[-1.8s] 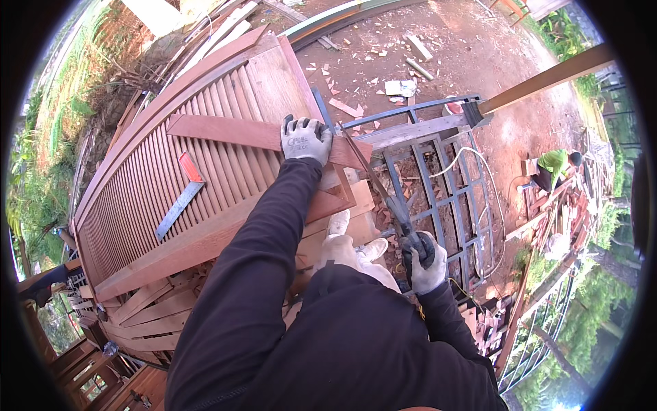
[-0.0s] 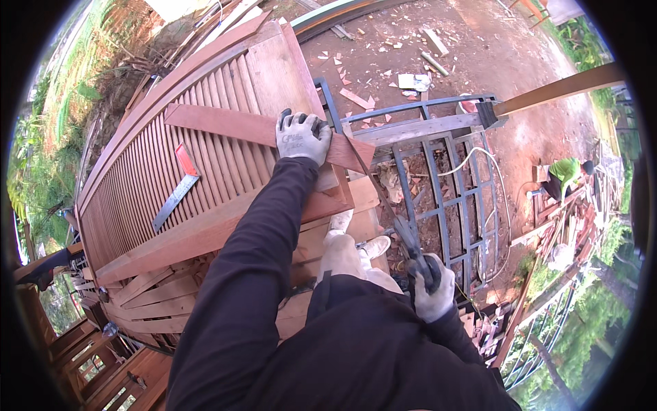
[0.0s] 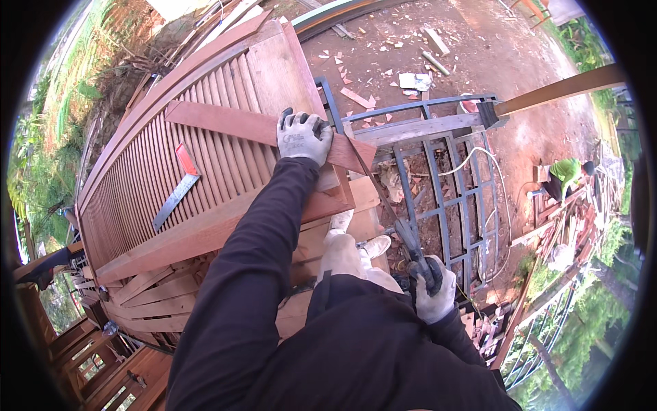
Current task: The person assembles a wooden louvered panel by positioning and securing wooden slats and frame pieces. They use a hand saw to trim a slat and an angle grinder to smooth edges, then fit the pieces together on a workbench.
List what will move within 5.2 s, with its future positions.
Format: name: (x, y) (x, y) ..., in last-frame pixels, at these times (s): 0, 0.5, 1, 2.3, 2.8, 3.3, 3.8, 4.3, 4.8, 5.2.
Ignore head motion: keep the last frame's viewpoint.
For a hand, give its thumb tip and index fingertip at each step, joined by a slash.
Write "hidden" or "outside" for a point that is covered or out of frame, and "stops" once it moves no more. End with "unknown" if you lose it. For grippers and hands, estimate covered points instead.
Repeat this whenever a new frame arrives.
hand saw with black handle: (406, 234) (397, 219) (383, 189) (386, 190) (380, 176) (380, 180) (397, 212) (410, 230) (420, 244) (421, 256)
right hand: (415, 269)/(415, 260) (406, 254)/(409, 246) (399, 223)/(402, 217) (403, 225)/(406, 220) (393, 214)/(395, 214) (394, 223)/(398, 218) (412, 249)/(416, 241) (424, 273)/(427, 262) (426, 280)/(428, 269) (431, 290)/(434, 281)

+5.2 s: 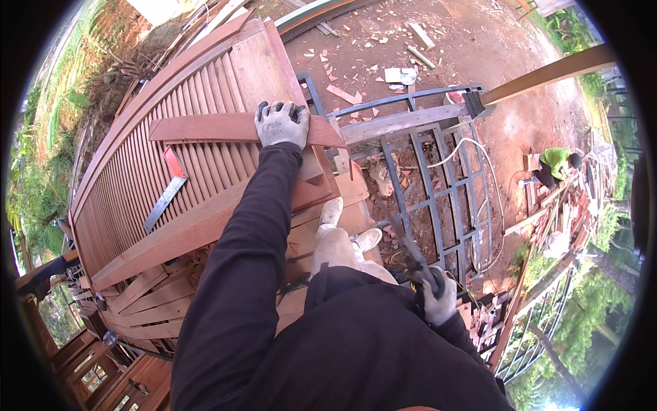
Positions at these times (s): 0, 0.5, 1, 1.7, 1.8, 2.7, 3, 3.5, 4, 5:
hand saw with black handle: (409, 245) (415, 293) hidden hidden hidden hidden hidden hidden hidden (331, 155)
reddish wooden slat with mitered ends: (247, 127) (270, 138) (224, 150) (281, 348) (303, 333) (166, 301) (144, 278) (144, 278) (193, 219) (255, 135)
reddish wooden slat with mitered ends: (244, 140) (239, 137) (234, 134) stops
left hand: (302, 110)/(293, 110) (294, 117)/(288, 106) (328, 114)/(330, 117) (282, 225)/(291, 223) (314, 224)/(322, 225) (232, 250)/(238, 253) (206, 237)/(198, 233) (216, 187)/(203, 164) (253, 208)/(230, 174) (303, 124)/(281, 95)
right hand: (421, 279)/(424, 270) (419, 300)/(421, 301) (425, 296)/(427, 299) (406, 266)/(407, 270) (409, 276)/(417, 276) (383, 278)/(389, 282) (385, 288)/(383, 292) (376, 290)/(377, 296) (386, 288)/(382, 292) (335, 204)/(338, 193)

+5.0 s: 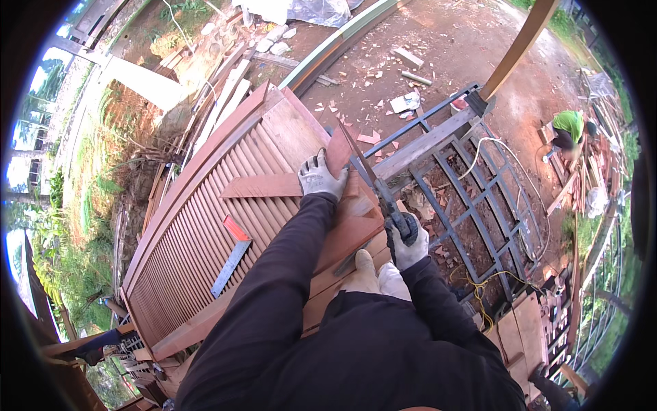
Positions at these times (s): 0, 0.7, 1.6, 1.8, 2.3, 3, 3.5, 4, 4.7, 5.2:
hand saw with black handle: (379, 187) (367, 159) (356, 144) (372, 179) (369, 170) (359, 157) (373, 173) (362, 130) (366, 155) (379, 177)
reddish wooden slat with mitered ends: (328, 177) (309, 170) (311, 155) (307, 157) (307, 157) (307, 150) (307, 153) (311, 173) (309, 194) (318, 166)
left hand: (345, 169)/(319, 149) (351, 170)/(326, 148) (350, 170)/(325, 147) (350, 172)/(323, 150) (350, 172)/(323, 151) (348, 173)/(321, 150) (350, 172)/(323, 149) (358, 158)/(333, 140) (355, 197)/(342, 168) (356, 208)/(346, 180)
right hand: (393, 226)/(393, 217) (375, 192)/(379, 187) (364, 176)/(369, 174) (380, 213)/(385, 208) (383, 208)/(387, 201) (375, 193)/(378, 190) (386, 212)/(386, 204) (383, 158)/(384, 155) (383, 181)/(384, 177) (401, 207)/(401, 202)

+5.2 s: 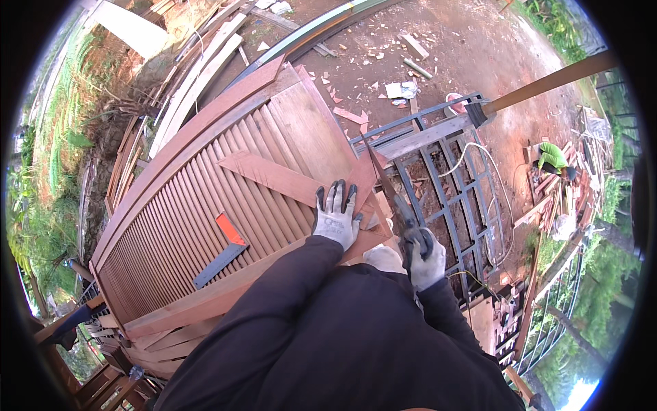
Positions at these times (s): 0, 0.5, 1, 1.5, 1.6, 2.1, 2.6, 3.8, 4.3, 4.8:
hand saw with black handle: (396, 203) (391, 176) (387, 179) (381, 175) (382, 173) (397, 201) (387, 179) (415, 213) (406, 192) (392, 174)
reddish wooden slat with mitered ends: (351, 198) (356, 198) (354, 194) (351, 187) (352, 185) (353, 192) (353, 189) (356, 191) (358, 188) (350, 182)
left hand: (358, 217)/(352, 187) (364, 214)/(359, 185) (367, 212)/(360, 184) (363, 204)/(353, 169) (364, 200)/(355, 167) (365, 202)/(355, 175) (366, 202)/(358, 173) (367, 202)/(363, 174) (369, 202)/(367, 176) (365, 196)/(362, 169)
right hand: (414, 239)/(413, 232) (411, 212)/(415, 204) (409, 208)/(411, 204) (397, 203)/(397, 203) (399, 210)/(399, 205) (412, 234)/(416, 229) (398, 211)/(402, 206) (432, 246)/(434, 238) (422, 222)/(425, 219) (405, 209)/(410, 207)

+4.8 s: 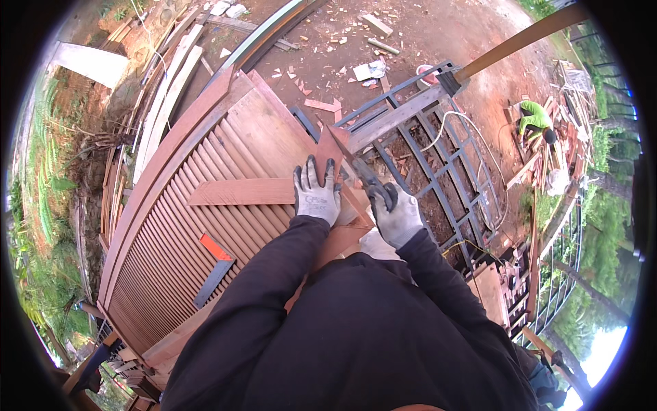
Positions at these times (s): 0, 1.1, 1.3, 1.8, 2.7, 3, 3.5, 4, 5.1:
hand saw with black handle: (358, 166) (385, 196) (364, 172) (351, 156) (360, 160) (367, 163) (351, 148) (346, 151) (382, 188)
reddish wooden slat with mitered ends: (321, 180) (318, 175) (320, 177) (316, 169) (323, 170) (324, 161) (319, 162) (317, 164) (313, 164)
left hand: (339, 191)/(331, 165) (332, 184)/(324, 159) (334, 182)/(326, 156) (333, 183)/(324, 157) (334, 174)/(325, 149) (335, 173)/(326, 147) (333, 173)/(323, 147) (331, 174)/(322, 149) (329, 169)/(315, 142)
right hand: (378, 200)/(383, 197) (408, 225)/(408, 220) (383, 200)/(387, 198) (374, 186)/(380, 183) (383, 184)/(385, 181) (386, 189)/(390, 184) (370, 177)/(374, 176) (363, 178)/(368, 177) (402, 225)/(404, 215)

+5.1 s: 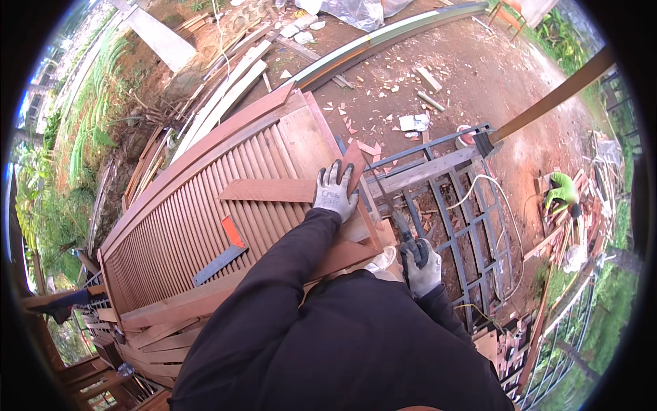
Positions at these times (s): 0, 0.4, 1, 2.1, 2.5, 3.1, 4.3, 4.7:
hand saw with black handle: (397, 218) (418, 200) (395, 174) (248, 247) (264, 243) stops
reddish wooden slat with mitered ends: (342, 185) (331, 210) (284, 223) (284, 293) (322, 299) (325, 295) (268, 304) (309, 294)
left hand: (355, 193)/(348, 166) (345, 218)/(326, 194) (299, 272)/(270, 260) (319, 338)/(289, 329) (333, 339)/(306, 330) (331, 338)/(303, 328) (307, 343)/(277, 342) (320, 330)/(288, 317)
right hand: (407, 252)/(412, 244) (431, 235)/(431, 229) (390, 230)/(394, 214) (258, 267)/(265, 261) (328, 257)/(331, 253) (335, 225)/(335, 216) (287, 167)/(295, 154) (311, 216)/(308, 217)

